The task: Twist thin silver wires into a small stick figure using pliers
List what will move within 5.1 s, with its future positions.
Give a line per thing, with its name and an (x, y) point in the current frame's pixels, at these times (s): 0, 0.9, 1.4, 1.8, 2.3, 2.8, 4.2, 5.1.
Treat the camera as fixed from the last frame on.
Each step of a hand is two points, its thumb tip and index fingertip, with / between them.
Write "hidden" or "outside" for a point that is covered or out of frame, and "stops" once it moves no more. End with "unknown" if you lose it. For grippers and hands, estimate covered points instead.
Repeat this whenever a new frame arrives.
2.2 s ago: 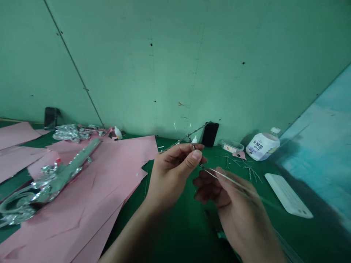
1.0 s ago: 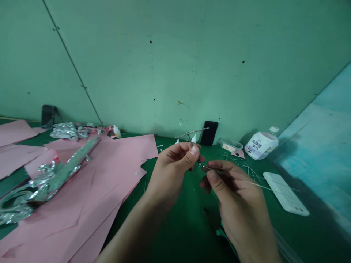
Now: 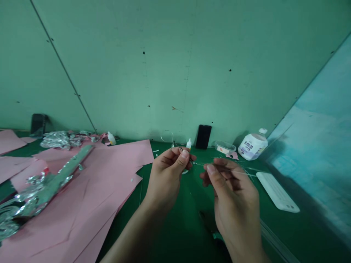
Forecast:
silver wire stick figure: (188, 158) (206, 166) (209, 167) (210, 167) (207, 165) (212, 170) stops
left hand: (191, 150)/(190, 156) (213, 174)/(215, 185) (216, 175)/(216, 185) (215, 175)/(216, 186) (214, 173)/(213, 183) (218, 178)/(217, 186) (215, 172)/(210, 178) (211, 165)/(210, 178)
right hand: (210, 167)/(213, 160) (225, 156)/(227, 150) (222, 161)/(224, 153) (223, 160)/(223, 153) (223, 161)/(222, 155) (219, 164)/(219, 157) (216, 167)/(216, 158) (215, 165)/(218, 161)

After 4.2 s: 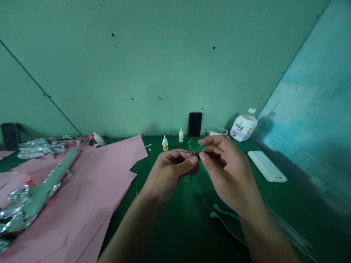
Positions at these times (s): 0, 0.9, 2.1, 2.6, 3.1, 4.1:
silver wire stick figure: (194, 158) (196, 158) (180, 151) (177, 149) (161, 145) (165, 147)
left hand: (201, 158)/(197, 164) (196, 151)/(197, 165) (178, 153)/(180, 152) (180, 144)/(175, 156) (157, 135)/(150, 147) (160, 136)/(157, 155)
right hand: (202, 153)/(201, 144) (200, 151)/(203, 147) (186, 158)/(187, 167) (184, 160)/(185, 169) (190, 162)/(188, 163) (186, 165)/(187, 167)

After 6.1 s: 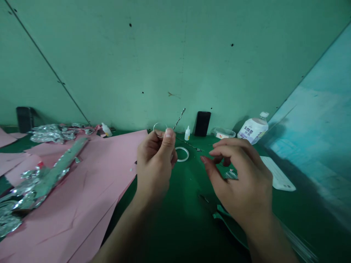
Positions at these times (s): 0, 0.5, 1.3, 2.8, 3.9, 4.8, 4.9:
silver wire stick figure: (178, 139) (183, 141) (190, 144) (184, 141) (185, 143) (189, 146) (190, 146)
left hand: (171, 127)/(172, 143) (178, 133)/(178, 148) (186, 142)/(183, 152) (179, 132)/(178, 145) (180, 135)/(179, 148) (189, 142)/(188, 162) (187, 140)/(188, 163)
right hand: (207, 157)/(209, 156) (207, 155)/(208, 158) (206, 152)/(202, 157) (210, 144)/(206, 144) (206, 149)/(206, 146) (216, 147)/(216, 143) (217, 146)/(217, 143)

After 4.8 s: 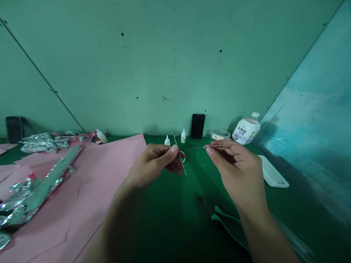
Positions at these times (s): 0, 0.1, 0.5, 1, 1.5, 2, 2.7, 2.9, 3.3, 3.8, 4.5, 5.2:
silver wire stick figure: (183, 149) (183, 149) (185, 147) (186, 144) (186, 141) (187, 143) (196, 154) (196, 154) (197, 151) (197, 149) (189, 148) (190, 148)
left hand: (182, 146)/(182, 165) (180, 144)/(182, 167) (179, 141)/(184, 157) (183, 140)/(188, 150) (182, 141)/(187, 147) (183, 147)/(189, 150) (191, 158)/(195, 169) (194, 155)/(196, 171) (195, 146)/(203, 147) (194, 148)/(199, 150) (186, 144)/(189, 150) (188, 145)/(191, 151)
right hand: (208, 149)/(208, 145) (209, 148)/(209, 145) (211, 147)/(210, 145) (212, 146)/(211, 140) (212, 144)/(205, 141) (210, 144)/(200, 144) (209, 142)/(209, 150) (209, 142)/(210, 148) (213, 142)/(212, 148) (217, 137)/(212, 143) (215, 145)/(210, 143) (215, 147)/(213, 143)

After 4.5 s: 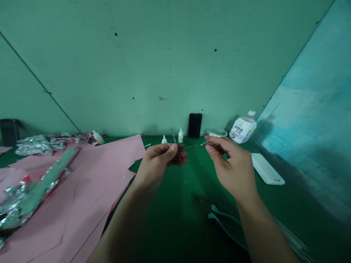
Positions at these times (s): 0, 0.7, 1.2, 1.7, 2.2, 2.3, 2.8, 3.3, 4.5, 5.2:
silver wire stick figure: (184, 148) (185, 148) (195, 150) (200, 149) (197, 149) (197, 149) (195, 147) (189, 150) (186, 147) (189, 159)
left hand: (180, 144)/(184, 150) (182, 145)/(186, 150) (193, 147)/(198, 152) (201, 157)/(205, 152) (193, 151)/(198, 148) (192, 151)/(197, 149) (189, 149)/(194, 148) (184, 147)/(190, 156) (180, 145)/(185, 149) (187, 157)/(187, 147)
right hand: (209, 145)/(204, 142) (209, 146)/(207, 143) (215, 142)/(219, 130) (215, 141)/(227, 144) (214, 137)/(213, 140) (214, 136)/(210, 141) (213, 138)/(211, 137) (212, 146)/(208, 144) (210, 146)/(207, 143) (189, 157)/(186, 156)

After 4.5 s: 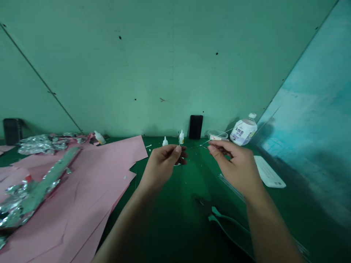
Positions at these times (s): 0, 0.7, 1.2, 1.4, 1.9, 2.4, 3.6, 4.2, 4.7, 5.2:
silver wire stick figure: (188, 148) (191, 160) (193, 156) (191, 156) (204, 149) (215, 148) (206, 146) (211, 144) (209, 145) (208, 143)
left hand: (182, 147)/(187, 151) (189, 159)/(189, 149) (186, 153)/(186, 148) (185, 153)/(184, 146) (187, 152)/(185, 146) (208, 170)/(208, 176) (208, 163)/(205, 170) (211, 163)/(210, 168) (213, 163)/(207, 169) (207, 157)/(209, 168)
right hand: (211, 148)/(208, 144) (190, 159)/(188, 158) (191, 152)/(189, 150) (190, 154)/(187, 152) (202, 147)/(199, 144) (215, 142)/(214, 139) (204, 148)/(199, 148) (211, 146)/(203, 149) (209, 148)/(203, 152) (208, 146)/(203, 148)

